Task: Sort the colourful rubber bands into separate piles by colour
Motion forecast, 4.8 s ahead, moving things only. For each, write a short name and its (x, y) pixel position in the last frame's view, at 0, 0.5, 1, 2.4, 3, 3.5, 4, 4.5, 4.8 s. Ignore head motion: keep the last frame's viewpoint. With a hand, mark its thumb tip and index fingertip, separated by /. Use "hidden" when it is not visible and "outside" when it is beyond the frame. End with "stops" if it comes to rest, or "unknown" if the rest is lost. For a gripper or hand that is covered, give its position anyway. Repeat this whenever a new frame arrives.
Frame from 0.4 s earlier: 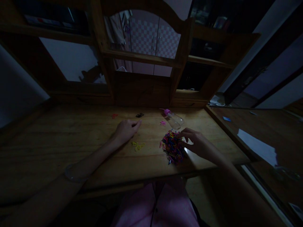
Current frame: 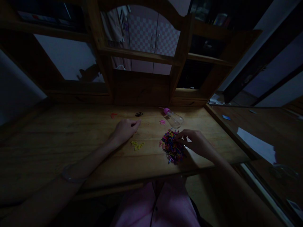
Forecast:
black rubber band: hidden hidden hidden (177, 131) (177, 131) (182, 130) (179, 129) (149, 114) (137, 114)
right hand: (179, 140)/(177, 140) (184, 134)/(183, 134) (177, 140)/(177, 139) (181, 131)/(178, 131) (177, 131)/(177, 131) (182, 126)/(182, 126) (182, 127)/(182, 127) (148, 112)/(151, 112) (136, 111)/(139, 110)

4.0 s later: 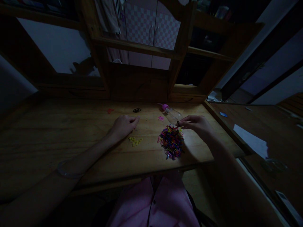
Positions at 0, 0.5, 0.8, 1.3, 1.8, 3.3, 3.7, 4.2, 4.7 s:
black rubber band: (178, 125) (147, 110) (135, 110) (139, 109) (139, 109) (139, 109) (139, 109) (139, 109) hidden
yellow rubber band: hidden hidden hidden hidden hidden hidden (183, 130) (184, 129) (158, 129)
left hand: (138, 119)/(134, 128) (140, 118)/(135, 128) (140, 117)/(136, 127) (139, 118)/(135, 127) (138, 120)/(134, 128) (139, 121)/(135, 129) (140, 120)/(135, 129) (140, 120)/(136, 129) (153, 137)/(159, 125)
right hand: (180, 122)/(180, 123) (146, 108)/(150, 108) (134, 107)/(137, 106) (157, 102)/(157, 105) (187, 130)/(181, 126) (183, 132)/(179, 131) (185, 132)/(183, 130) (185, 129)/(182, 126) (159, 130)/(159, 128)

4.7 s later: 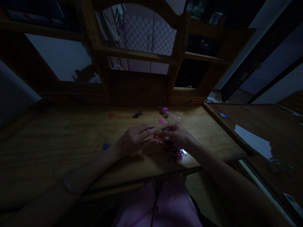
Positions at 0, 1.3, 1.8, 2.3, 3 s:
yellow rubber band: (158, 133) (135, 138) (133, 145) hidden hidden
blue rubber band: hidden hidden (135, 140) (106, 140) (106, 144)
left hand: (153, 141)/(160, 129) (137, 136)/(139, 135) (134, 115)/(135, 115) (111, 100)/(113, 101) (106, 98)/(109, 100)
right hand: (159, 134)/(159, 132) (143, 137)/(138, 139) (136, 139)/(132, 138) (109, 140)/(100, 138) (104, 137)/(105, 128)

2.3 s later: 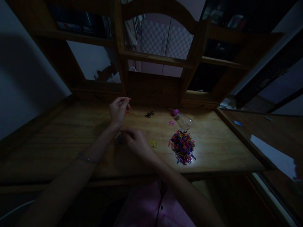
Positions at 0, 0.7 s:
right hand: (125, 134)/(117, 132) (121, 131)/(122, 123)

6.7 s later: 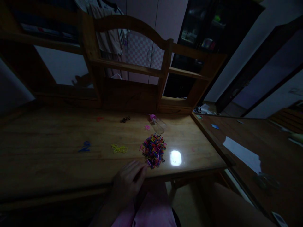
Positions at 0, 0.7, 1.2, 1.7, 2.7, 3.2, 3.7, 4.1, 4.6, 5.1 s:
black rubber band: hidden hidden hidden hidden (154, 155) (149, 149) (145, 145) stops
pink rubber band: hidden hidden hidden hidden hidden hidden hidden (146, 148) (150, 150) (157, 148)
left hand: (145, 169)/(148, 168) (143, 165)/(145, 165) (144, 158)/(147, 153) (142, 155)/(143, 156) (151, 160)/(156, 160) (147, 148)/(146, 149) (143, 146)/(142, 144) (142, 146)/(141, 142) (144, 147)/(143, 144) (142, 143)/(140, 141)

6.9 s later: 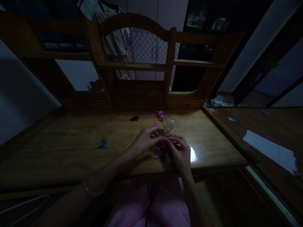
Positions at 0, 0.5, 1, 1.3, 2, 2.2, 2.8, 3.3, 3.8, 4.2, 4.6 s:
pink rubber band: (166, 138) (142, 135) (154, 124) (157, 125) (157, 125) (157, 125) (157, 125) (157, 125) hidden hidden hidden
left hand: (165, 138)/(166, 132) (142, 136)/(142, 135) (155, 123)/(155, 122) (155, 125)/(156, 125) (164, 141)/(165, 142) (165, 142)/(164, 142) (165, 142)/(165, 142) (167, 142)/(171, 143) (164, 138)/(167, 140) (166, 136)/(164, 138) (168, 136)/(166, 136)
right hand: (170, 141)/(169, 139) (177, 139)/(174, 139) unknown

